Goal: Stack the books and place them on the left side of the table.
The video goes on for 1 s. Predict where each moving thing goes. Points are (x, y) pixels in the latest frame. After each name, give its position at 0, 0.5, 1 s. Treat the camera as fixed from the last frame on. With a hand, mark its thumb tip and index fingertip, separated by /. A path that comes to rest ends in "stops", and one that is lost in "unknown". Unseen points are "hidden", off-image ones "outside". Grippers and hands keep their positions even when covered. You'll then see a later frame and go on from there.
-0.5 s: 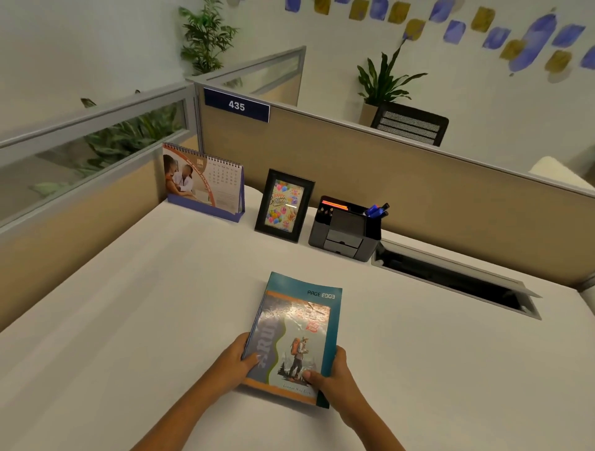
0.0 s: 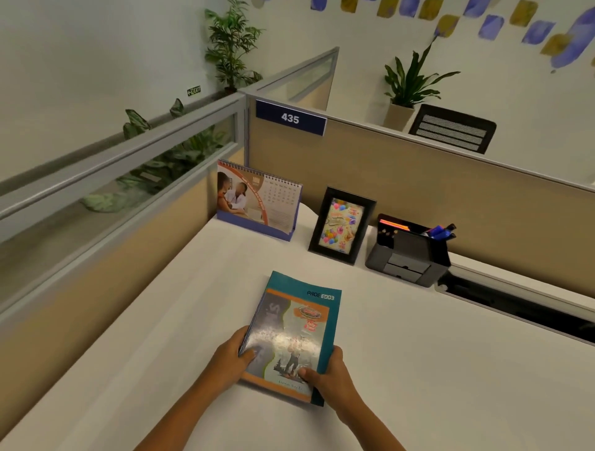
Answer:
stack of books with teal cover: (292, 336) (209, 287) (205, 274)
left hand: (257, 349)/(258, 326) (166, 294)/(165, 286) (165, 285)/(163, 273)
right hand: (301, 371)/(318, 349) (208, 316)/(232, 298) (205, 301)/(227, 288)

